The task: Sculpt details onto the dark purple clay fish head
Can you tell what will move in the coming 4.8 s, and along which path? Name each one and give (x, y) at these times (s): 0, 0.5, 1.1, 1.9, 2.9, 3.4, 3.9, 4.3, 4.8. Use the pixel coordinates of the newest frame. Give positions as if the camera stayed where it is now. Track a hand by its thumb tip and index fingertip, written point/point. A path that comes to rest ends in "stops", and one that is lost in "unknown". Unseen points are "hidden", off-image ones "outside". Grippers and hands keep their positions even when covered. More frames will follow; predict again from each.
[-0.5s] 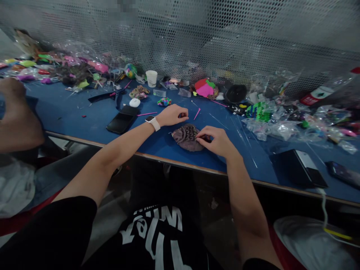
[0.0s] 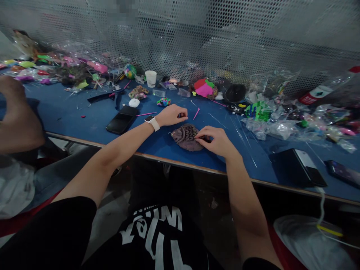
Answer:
dark clay lump: (181, 115) (177, 115) (170, 116) (170, 116) hidden hidden hidden hidden hidden
left hand: (186, 118)/(184, 119) (190, 115)/(193, 117) (202, 125)/(203, 125) (200, 123)/(197, 126) (192, 122)/(194, 121) stops
right hand: (196, 138)/(195, 140) (199, 133)/(196, 132) (201, 127)/(202, 126) (200, 127)/(201, 128) (203, 127)/(196, 124) (193, 136)/(196, 137) (194, 135)/(194, 135) stops

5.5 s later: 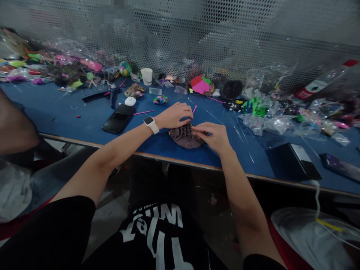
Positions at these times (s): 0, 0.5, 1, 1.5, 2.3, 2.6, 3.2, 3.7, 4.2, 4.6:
right hand: (192, 132)/(190, 130) (193, 131)/(190, 130) (193, 131)/(190, 131) (193, 129)/(190, 128) (198, 128)/(191, 128) (196, 129)/(191, 128) (190, 135)/(188, 132) (184, 141)/(181, 138) (181, 143)/(180, 141) (179, 142)/(179, 139)

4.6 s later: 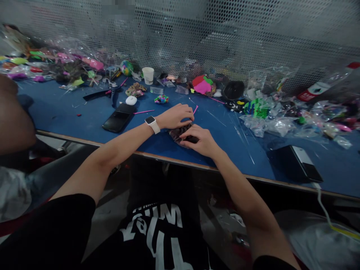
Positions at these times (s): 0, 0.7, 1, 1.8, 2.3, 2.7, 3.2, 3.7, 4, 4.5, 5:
dark clay lump: hidden hidden hidden hidden hidden hidden (171, 110) (177, 107) (178, 108) (174, 109) (175, 110)
small dark clay strip: hidden hidden hidden hidden hidden hidden hidden hidden (186, 111) (231, 95) (198, 107)
left hand: (191, 122)/(191, 123) (191, 122)/(191, 123) (191, 123)/(191, 123) (190, 122)/(190, 122) (188, 120)/(188, 121) (185, 117)/(186, 118) (171, 115)/(176, 113) (181, 111)/(186, 103) (189, 113)/(189, 106) (177, 111)/(178, 112) (181, 111)/(171, 113)
right hand: (179, 142)/(179, 139) (179, 142)/(181, 139) (179, 142)/(181, 141) (183, 140)/(180, 142) (183, 144)/(177, 145) (181, 144)/(177, 144) (181, 144)/(178, 143) (184, 113)/(182, 110) (185, 115)/(182, 113) (231, 90)/(226, 92) (196, 107)/(195, 108)

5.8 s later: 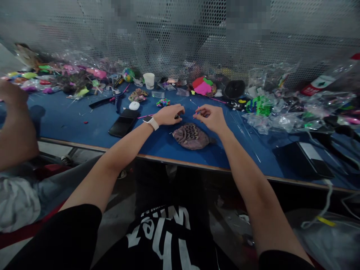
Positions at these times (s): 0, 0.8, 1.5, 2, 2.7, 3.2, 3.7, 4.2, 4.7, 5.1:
small dark clay strip: (195, 115) (193, 114) (195, 113) (193, 111) (204, 105) (199, 107) (197, 112) (196, 113) (193, 115) (188, 122)
left hand: (180, 120)/(183, 115) (180, 119)/(181, 119) (189, 119)/(191, 113) (191, 112)/(191, 113) (171, 114)/(174, 117) (175, 116)/(174, 118) (180, 114)/(178, 116) (180, 115)/(179, 117) (182, 117)/(181, 119) (182, 118)/(182, 119)
right hand: (191, 116)/(195, 114) (192, 114)/(191, 117) (191, 112)/(193, 116) (192, 112)/(191, 117) (201, 103)/(202, 108) (197, 108)/(197, 107) (194, 114)/(197, 112) (193, 112)/(196, 114) (191, 116)/(192, 117) (185, 120)/(192, 128)

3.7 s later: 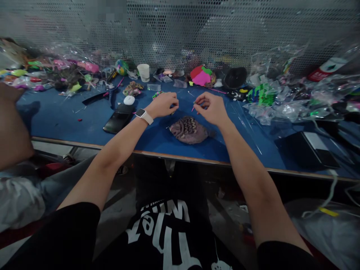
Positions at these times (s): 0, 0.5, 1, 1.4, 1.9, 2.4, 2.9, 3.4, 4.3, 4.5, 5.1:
small dark clay strip: (195, 104) (194, 105) (191, 107) (185, 114) (186, 114) (192, 105) stops
left hand: (177, 107)/(176, 109) (178, 108)/(176, 111) (179, 111)/(179, 112) (179, 111)/(179, 112) (179, 111)/(179, 112) (189, 107)/(193, 106) (190, 105)/(191, 103) (189, 104)/(192, 105) (189, 105)/(193, 103) stops
right hand: (192, 106)/(194, 104) (190, 104)/(194, 106) (188, 108)/(189, 110) (182, 113)/(190, 121) (184, 113)/(187, 119) (185, 107)/(188, 106) (189, 105)/(194, 100) (189, 106)/(196, 102) (187, 104)/(194, 103) (187, 104)/(194, 103) (187, 106)/(190, 104)

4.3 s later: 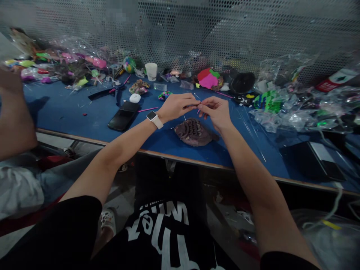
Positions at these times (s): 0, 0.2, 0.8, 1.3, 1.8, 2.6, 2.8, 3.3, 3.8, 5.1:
small dark clay strip: (198, 104) (198, 104) (198, 105) (198, 102) (202, 108) (191, 136) (191, 137) (193, 138) stops
left hand: (196, 107)/(199, 105) (195, 105)/(199, 103) (194, 106)/(199, 103) (195, 103)/(199, 102) (191, 102)/(197, 101) (193, 108)/(198, 108) (193, 107)/(197, 108) (192, 108)/(196, 109) (192, 108)/(195, 110) (190, 108)/(192, 111)
right hand: (194, 106)/(201, 106) (195, 106)/(201, 105) (195, 108)/(197, 106) (199, 104)/(197, 105) (199, 110)/(201, 111) (192, 137)/(189, 135) (193, 137)/(190, 138) (196, 139)/(190, 138) (195, 138)/(189, 138) (193, 142)/(190, 141)

